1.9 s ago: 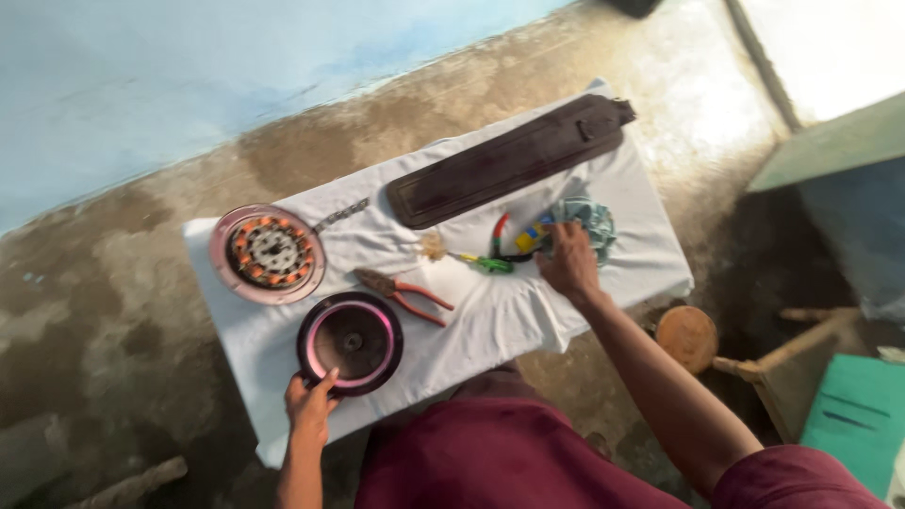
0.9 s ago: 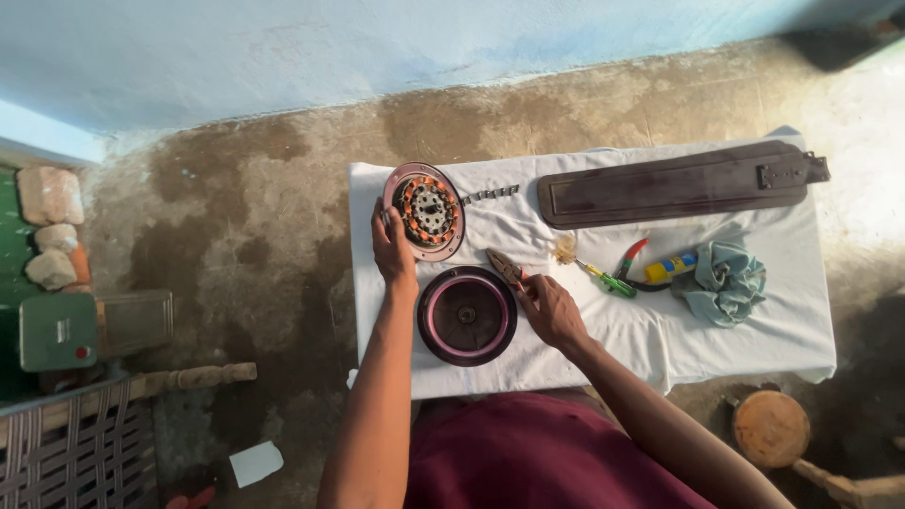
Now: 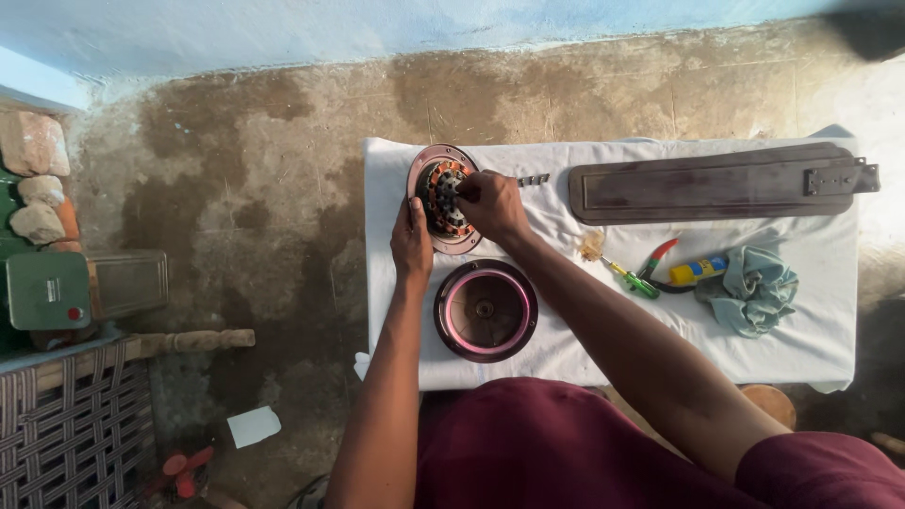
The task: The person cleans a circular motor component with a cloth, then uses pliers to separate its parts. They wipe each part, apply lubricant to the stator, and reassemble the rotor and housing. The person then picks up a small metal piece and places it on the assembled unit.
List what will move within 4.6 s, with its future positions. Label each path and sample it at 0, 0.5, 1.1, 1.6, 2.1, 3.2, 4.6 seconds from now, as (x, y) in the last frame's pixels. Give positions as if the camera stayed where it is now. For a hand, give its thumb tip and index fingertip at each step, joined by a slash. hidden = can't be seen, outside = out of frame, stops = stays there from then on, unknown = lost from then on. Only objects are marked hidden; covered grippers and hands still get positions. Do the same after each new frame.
fan motor half with copper-wound stator: (444, 199) (444, 197) (442, 198) (437, 196) (469, 245) (543, 285) (564, 307)
yellow and blue lubricant bottle: (697, 270) (697, 270) (697, 270) (697, 270) (697, 270) (662, 302) (638, 326)
left hand: (416, 199)/(417, 190) (410, 199)/(419, 192) (407, 199)/(413, 190) (396, 200)/(404, 188) (421, 251)/(434, 234) (488, 285)/(510, 273) (526, 308)/(547, 297)
right hand: (458, 199)/(461, 186) (526, 200)/(526, 190) (585, 241)/(589, 230) (590, 285)/(589, 279) (674, 289)/(661, 272) (683, 275)/(641, 285) (614, 333)/(610, 304)

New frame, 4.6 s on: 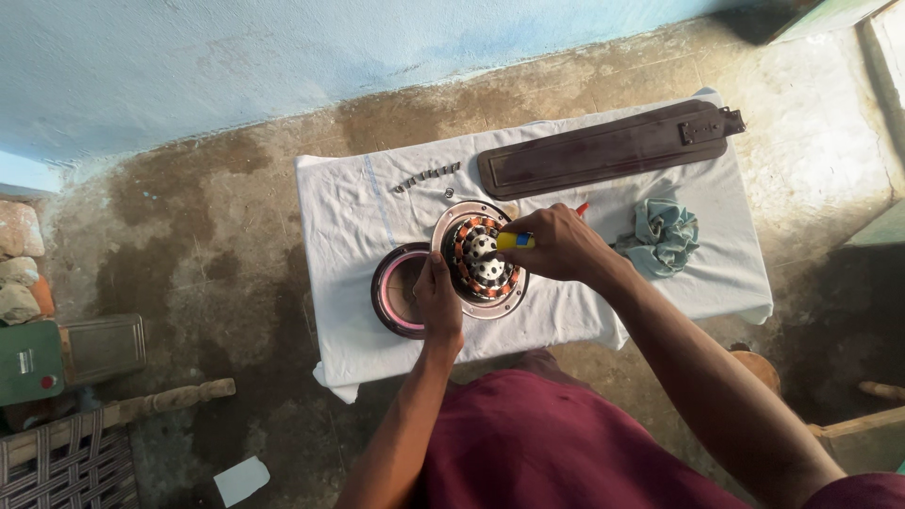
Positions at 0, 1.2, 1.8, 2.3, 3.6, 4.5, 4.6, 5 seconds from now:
fan motor half with copper-wound stator: (479, 260) (476, 254) (425, 279) (421, 266) (443, 263) (460, 255) (464, 255) (455, 245)
yellow and blue lubricant bottle: (513, 240) (546, 201) (579, 238) (591, 248) stops
small metal ring: (448, 192) (448, 192) (448, 192) (448, 192) (451, 249) hidden hidden hidden
left hand: (435, 254)/(459, 249) (421, 253)/(438, 243) (364, 297)/(390, 278) (368, 278)/(388, 266) (391, 272)/(416, 257) (405, 266)/(426, 253) (405, 263)/(418, 252) (388, 259)/(420, 244)
right hand: (503, 256)/(501, 237) (532, 221)/(540, 189) (578, 249)/(574, 230) (471, 220)/(465, 200) (463, 260)/(456, 248) (478, 231)/(475, 211) (489, 206)/(483, 193) (498, 218)/(483, 213)

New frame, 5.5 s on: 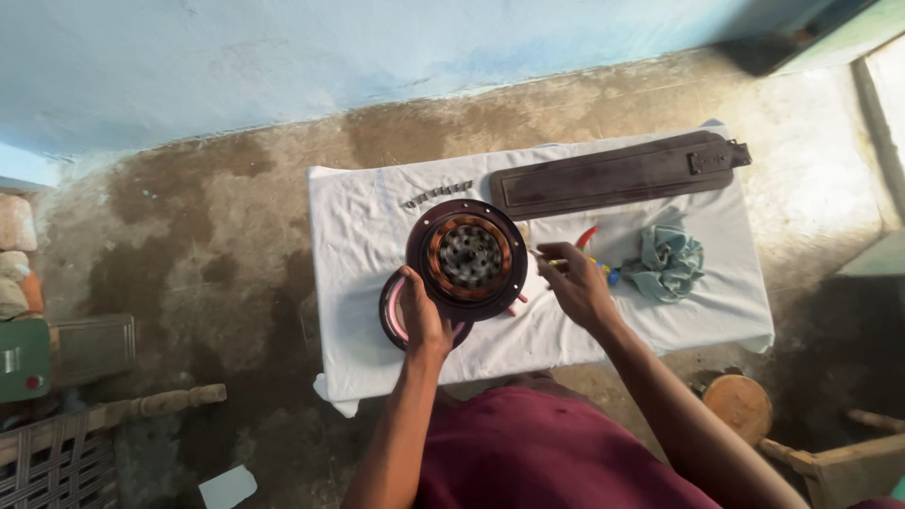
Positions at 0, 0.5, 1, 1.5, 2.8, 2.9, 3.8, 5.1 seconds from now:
fan motor half with copper-wound stator: (467, 259) (464, 258) (463, 257) (462, 259) (477, 264) (479, 266) (476, 267) (528, 267)
left hand: (401, 270)/(433, 259) (413, 262)/(434, 259) (411, 259)/(432, 249) (403, 263)/(429, 255) (386, 237)/(400, 235) (382, 242)/(384, 239) (462, 274)/(457, 266) (509, 309)/(497, 274)
right hand: (544, 264)/(544, 251) (512, 271)/(508, 249) (509, 270)/(516, 240) (471, 332)/(466, 255) (520, 266)/(504, 268) (525, 264)/(506, 268) (526, 264)/(499, 268) (574, 225)/(534, 233)

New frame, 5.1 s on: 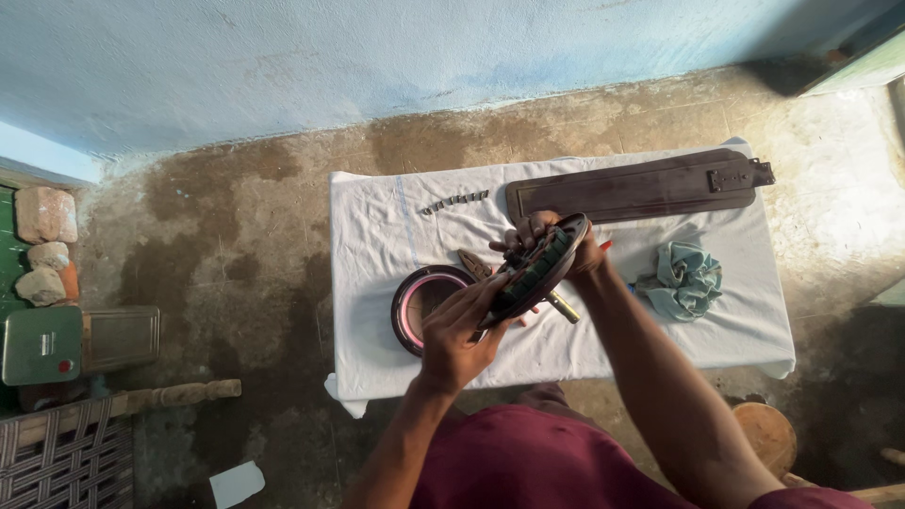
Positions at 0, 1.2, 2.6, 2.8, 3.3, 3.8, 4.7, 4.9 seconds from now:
fan motor half with copper-wound stator: (537, 270) (511, 282) (504, 277) (502, 277) (499, 279) (495, 290) (532, 300) (530, 294)
left hand: (516, 311)/(504, 275) (472, 284)/(483, 257) (485, 282)/(471, 273) (482, 277)/(465, 273) (479, 276)/(461, 272) (468, 279)/(460, 273) (487, 300)/(485, 290) (485, 300)/(485, 295)
right hand: (585, 230)/(545, 237) (528, 256)/(519, 250) (529, 256)/(521, 247) (527, 257)/(519, 248) (524, 259)/(517, 250) (553, 268)/(548, 210) (540, 318)/(537, 280) (539, 324)/(529, 292)

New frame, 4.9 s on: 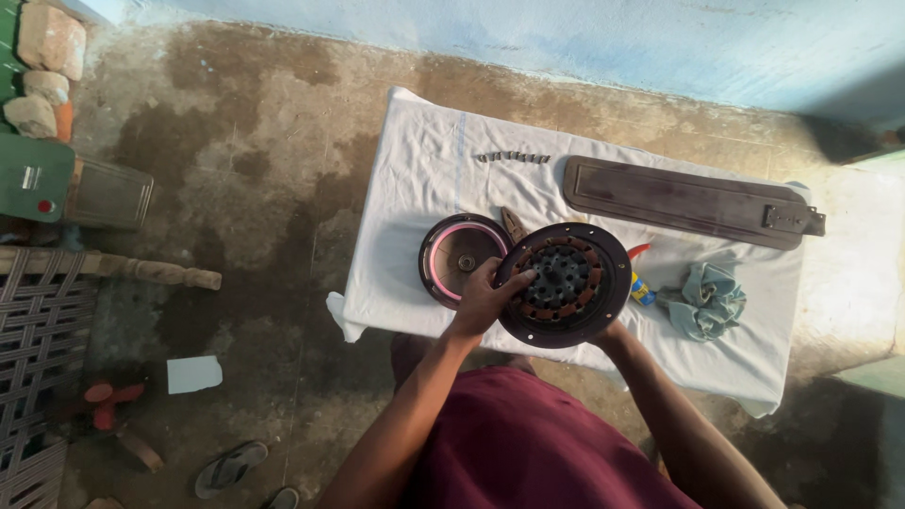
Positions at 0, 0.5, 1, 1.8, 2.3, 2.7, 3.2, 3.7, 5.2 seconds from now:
fan motor half with copper-wound stator: (563, 284) (532, 284) (536, 273) (533, 273) (541, 262) (522, 267) (496, 271) (479, 270) (479, 263)
round motor housing with pink rotor ring: (464, 260) (464, 260) (468, 265) (479, 261) (488, 256) (481, 255) (458, 265) hidden hidden
left hand: (531, 273)/(526, 270) (500, 268)/(510, 269) (439, 264)/(417, 264) (461, 255)/(451, 251) (482, 237)/(471, 226) (489, 248)/(483, 232) (445, 252)/(471, 251) (430, 245)/(454, 243) (435, 249)/(429, 243)
right hand: (552, 317)/(554, 283) (552, 310)/(536, 284) (562, 292)/(553, 290) (549, 281)/(537, 283) (561, 270)/(552, 282) (538, 270)/(559, 284) (503, 275)/(527, 283) (478, 272)/(499, 274) (517, 286)/(518, 277)

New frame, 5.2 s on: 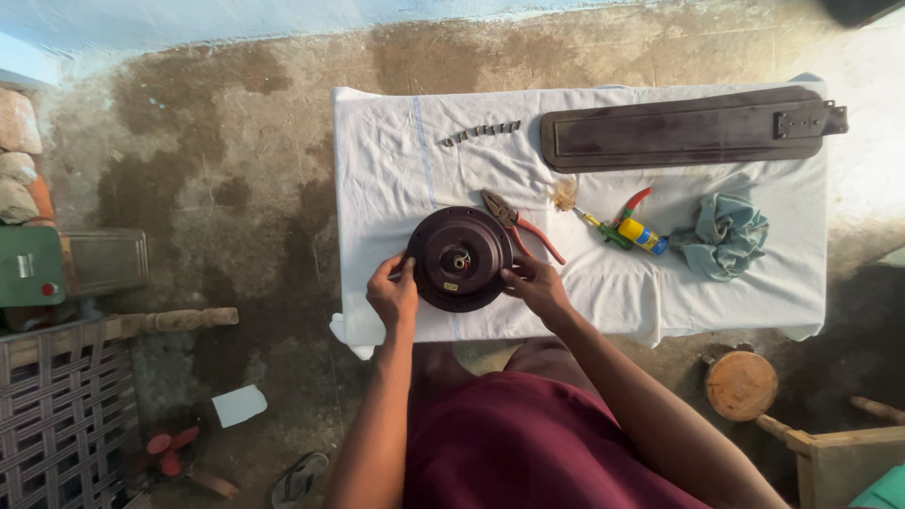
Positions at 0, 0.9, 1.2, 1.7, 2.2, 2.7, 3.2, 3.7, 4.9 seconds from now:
left hand: (409, 260)/(402, 253) (412, 239)/(414, 221) (418, 231)/(418, 217) (419, 226)/(417, 218) (420, 229)/(417, 224) (420, 223)/(416, 216) (424, 221)/(417, 219) (421, 225)/(413, 239) (418, 229)/(412, 237)
right hand: (505, 271)/(505, 258) (504, 251)/(504, 237) (508, 255)/(508, 242) (506, 254)/(502, 239) stops

